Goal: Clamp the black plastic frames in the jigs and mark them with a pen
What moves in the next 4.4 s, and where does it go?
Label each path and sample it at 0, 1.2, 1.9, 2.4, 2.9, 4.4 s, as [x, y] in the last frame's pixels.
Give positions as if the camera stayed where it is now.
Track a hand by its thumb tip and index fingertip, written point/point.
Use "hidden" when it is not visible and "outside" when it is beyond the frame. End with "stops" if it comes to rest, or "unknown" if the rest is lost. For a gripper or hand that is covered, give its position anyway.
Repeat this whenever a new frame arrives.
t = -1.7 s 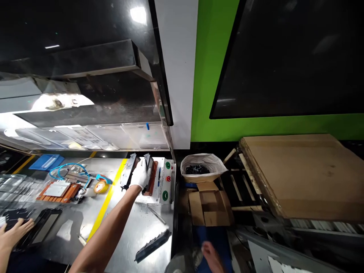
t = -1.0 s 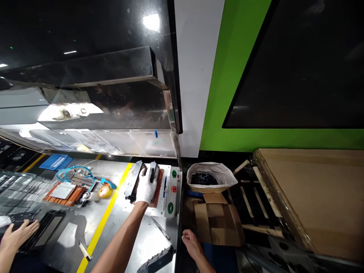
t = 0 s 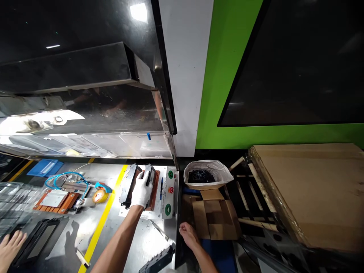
black plastic frame: [158, 260] [158, 260] [159, 259] [160, 265] [156, 264] [145, 250]
utility knife: [160, 231] [160, 231] [160, 231] [155, 228] [211, 262] [177, 237]
left hand: [150, 180]/[149, 169] [153, 180]/[151, 171] outside/[154, 253] outside/[154, 258] [161, 272]/[154, 246] [145, 253]/[137, 245]
right hand: [182, 229]/[179, 229] [174, 219]/[172, 205] [190, 250]/[185, 246] [155, 230]/[155, 224] [210, 257]/[205, 250] [177, 237]/[178, 232]

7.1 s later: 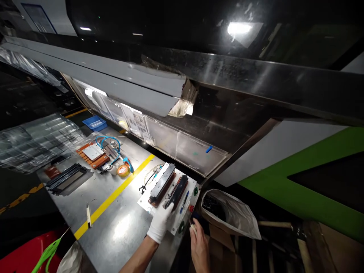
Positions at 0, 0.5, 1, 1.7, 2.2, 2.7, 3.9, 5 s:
black plastic frame: hidden hidden hidden [142, 254] [138, 251] outside hidden hidden
blue marker pen: [184, 201] [184, 201] [184, 201] [184, 201] [188, 201] [208, 255] hidden hidden
left hand: [168, 209]/[173, 201] [172, 211]/[173, 201] [171, 208]/[175, 198] [139, 268]/[131, 250] [139, 254]/[135, 244] outside unknown
right hand: [192, 229]/[193, 219] [180, 210]/[175, 202] [184, 208]/[180, 199] [174, 245]/[174, 243] [185, 205]/[188, 202] [213, 272]/[213, 255] unknown

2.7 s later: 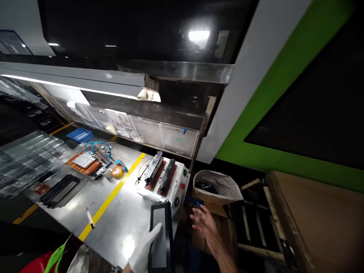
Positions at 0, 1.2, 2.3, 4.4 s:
black plastic frame: [161, 237] outside outside hidden
left hand: [161, 224]/[167, 225] outside outside unknown
right hand: [199, 213]/[201, 207] outside unknown

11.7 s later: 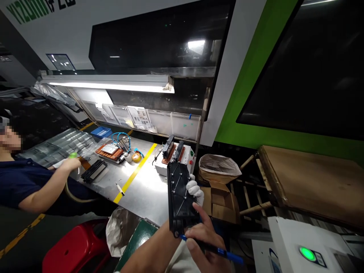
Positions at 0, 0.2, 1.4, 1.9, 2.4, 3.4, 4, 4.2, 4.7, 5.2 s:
black plastic frame: [168, 146] [168, 146] [170, 137] [167, 132] [192, 168] [266, 217] [274, 217] [279, 219] [236, 206] [222, 192]
blue marker pen: [212, 248] [224, 239] hidden hidden [240, 195] [257, 198] [276, 207] [251, 195] [278, 233] [256, 267]
right hand: [189, 239]/[184, 241] [205, 229]/[200, 228] unknown

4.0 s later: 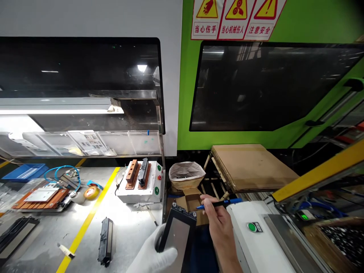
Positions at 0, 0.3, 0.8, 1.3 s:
black plastic frame: [177, 240] [177, 242] [162, 235] [167, 214]
blue marker pen: [219, 203] [202, 200] [223, 229] outside
left hand: [179, 248]/[176, 225] [179, 254]/[180, 228] [172, 230]/[171, 215] [165, 207]/[161, 194]
right hand: [205, 201]/[200, 203] [190, 201]/[186, 210] [202, 217]/[199, 215] [205, 262]/[199, 261]

